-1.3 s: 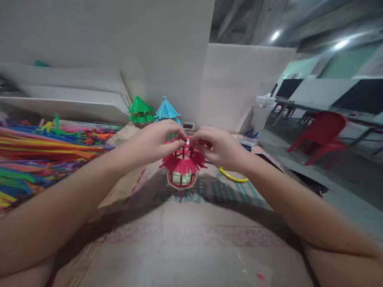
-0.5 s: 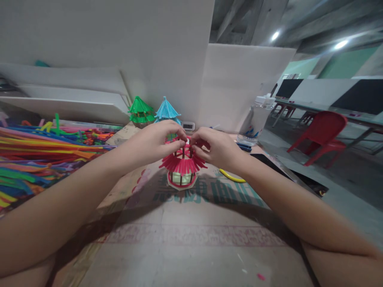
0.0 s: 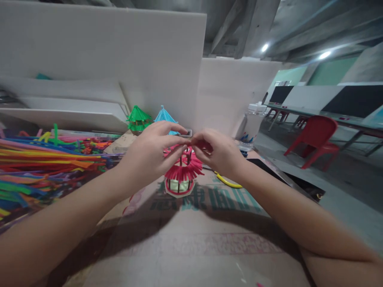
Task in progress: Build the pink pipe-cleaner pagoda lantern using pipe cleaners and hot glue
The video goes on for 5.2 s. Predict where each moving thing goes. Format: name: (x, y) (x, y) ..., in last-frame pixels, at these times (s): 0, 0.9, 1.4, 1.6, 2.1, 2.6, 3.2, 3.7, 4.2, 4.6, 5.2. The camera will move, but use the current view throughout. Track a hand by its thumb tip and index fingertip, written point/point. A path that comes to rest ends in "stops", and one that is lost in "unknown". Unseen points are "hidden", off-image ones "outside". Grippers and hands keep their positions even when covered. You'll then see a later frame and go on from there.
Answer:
long pink pipe cleaner: hidden hidden (204, 123) (204, 114) (203, 119) (192, 106) (215, 146) hidden hidden hidden hidden
scissors with yellow and orange handles: (224, 179) (224, 179) (224, 179) (224, 179) (221, 172) (224, 168) (225, 185) (227, 177) (222, 168) (216, 169) (216, 169)
left hand: (185, 146)/(190, 144) (196, 146)/(199, 147) (181, 129)/(179, 138) (176, 123)/(173, 129) (175, 118)/(174, 131) (166, 111)/(165, 121) (197, 153)/(190, 157) (193, 151)/(189, 156) (168, 125)/(170, 121) (169, 134)/(175, 140) (186, 134)/(181, 143)
right hand: (195, 147)/(192, 147) (201, 143)/(201, 148) (237, 126)/(236, 111) (232, 164)/(226, 155) (225, 174)/(216, 163) (216, 182)/(219, 168) (219, 198)/(206, 179) (213, 183)/(209, 172) (218, 171)/(217, 164) (217, 170)/(214, 166) (217, 170)/(214, 164)

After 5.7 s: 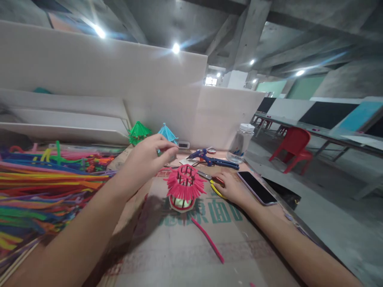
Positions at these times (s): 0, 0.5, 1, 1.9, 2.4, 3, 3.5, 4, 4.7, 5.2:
left hand: (179, 150)/(179, 154) (173, 151)/(170, 159) (175, 155)/(174, 160) (185, 165)/(178, 169) (179, 147)/(172, 154) (157, 162)/(153, 168) (168, 181)/(165, 185) (169, 179)/(170, 172) (177, 172)/(176, 172) (172, 167)/(165, 175)

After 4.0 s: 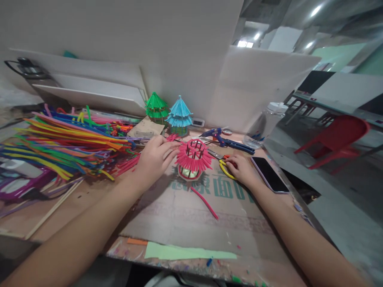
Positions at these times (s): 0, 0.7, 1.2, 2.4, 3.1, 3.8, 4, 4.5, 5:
left hand: (178, 150)/(180, 144) (187, 145)/(186, 145) (182, 140)/(175, 146) (187, 153)/(189, 152) (169, 127)/(167, 140) (210, 139)/(205, 154) (212, 148)/(209, 155) (211, 139)/(206, 151) (213, 141)/(213, 149)
right hand: (227, 162)/(224, 164) (227, 162)/(224, 163) (227, 162)/(225, 163) (227, 162)/(225, 163) (245, 145)/(239, 148) (211, 141)/(206, 141) (210, 142)/(203, 135) (205, 147)/(200, 142) (205, 143)/(207, 144)

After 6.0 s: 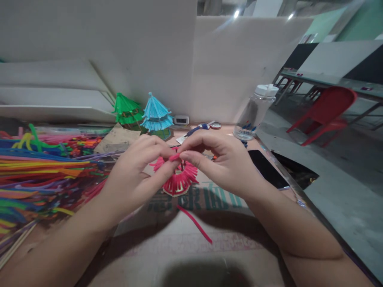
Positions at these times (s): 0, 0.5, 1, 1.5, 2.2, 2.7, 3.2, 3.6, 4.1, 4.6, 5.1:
left hand: (176, 159)/(177, 165) (173, 157)/(175, 165) (155, 147)/(168, 141) (175, 168)/(176, 165) (176, 160)/(177, 164) (178, 161)/(175, 167) (176, 161)/(175, 166) (176, 161)/(174, 166) (177, 162)/(177, 166) (178, 168)/(179, 165) (178, 167)/(179, 166)
right hand: (179, 154)/(179, 158) (179, 157)/(176, 157) (186, 152)/(182, 156) (177, 159)/(177, 163) (178, 160)/(179, 165) (185, 156)/(181, 159) (182, 160)/(177, 162) stops

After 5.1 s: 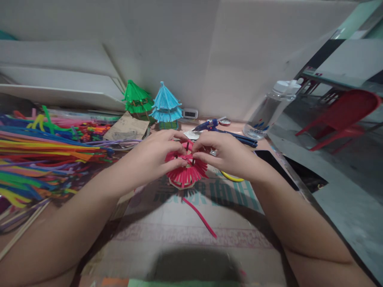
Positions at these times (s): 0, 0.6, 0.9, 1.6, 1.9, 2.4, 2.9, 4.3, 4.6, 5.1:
short pink pipe cleaner piece: (187, 157) (188, 156) (189, 155) (188, 155) (187, 151) (168, 129) (172, 132) (181, 141) stops
blue hot glue gun: (208, 125) (208, 125) (208, 125) (208, 125) (208, 125) (208, 125) (211, 123) (190, 154) (195, 154) (194, 155)
left hand: (190, 160)/(190, 159) (186, 154)/(185, 159) (187, 153)/(185, 160) (187, 153)/(184, 158) (186, 151)/(187, 153) (166, 131)/(166, 139) (173, 135)/(169, 144) (180, 141)/(178, 149) (182, 143)/(179, 151) (183, 143)/(180, 152)
right hand: (195, 154)/(193, 158) (196, 155)/(191, 157) (197, 153)/(190, 154) (192, 153)/(189, 157) (190, 149)/(189, 153) (217, 131)/(220, 126) (208, 129)/(211, 126) (215, 166)/(216, 150) stops

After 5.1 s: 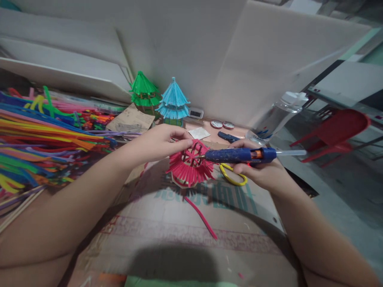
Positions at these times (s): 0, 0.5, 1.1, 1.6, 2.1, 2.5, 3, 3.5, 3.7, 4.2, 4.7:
short pink pipe cleaner piece: (194, 142) (194, 141) (194, 142) (194, 142) (194, 141) (194, 142) (194, 142) (190, 136) (186, 125) (189, 127) (194, 138)
blue hot glue gun: (240, 156) (239, 156) (247, 150) (244, 150) (244, 151) (243, 151) (243, 151) (246, 134) (227, 124) (211, 129) (214, 129)
left hand: (195, 142)/(190, 151) (194, 143)/(191, 150) (193, 143)/(190, 150) (196, 144)/(191, 151) (195, 144)/(191, 150) (195, 144)/(190, 151) (196, 143)/(190, 151) (190, 136)/(187, 143) (186, 128)/(183, 134) (186, 129)/(187, 134) (193, 138)/(189, 144)
right hand: (231, 170)/(229, 154) (231, 169)/(228, 153) (239, 162)/(235, 159) (235, 162)/(235, 152) (235, 161)/(234, 151) (235, 162)/(234, 151) (234, 162)/(235, 151) (241, 141)/(232, 148) (223, 129)/(223, 131) (209, 130)/(210, 129) (234, 122)/(231, 124)

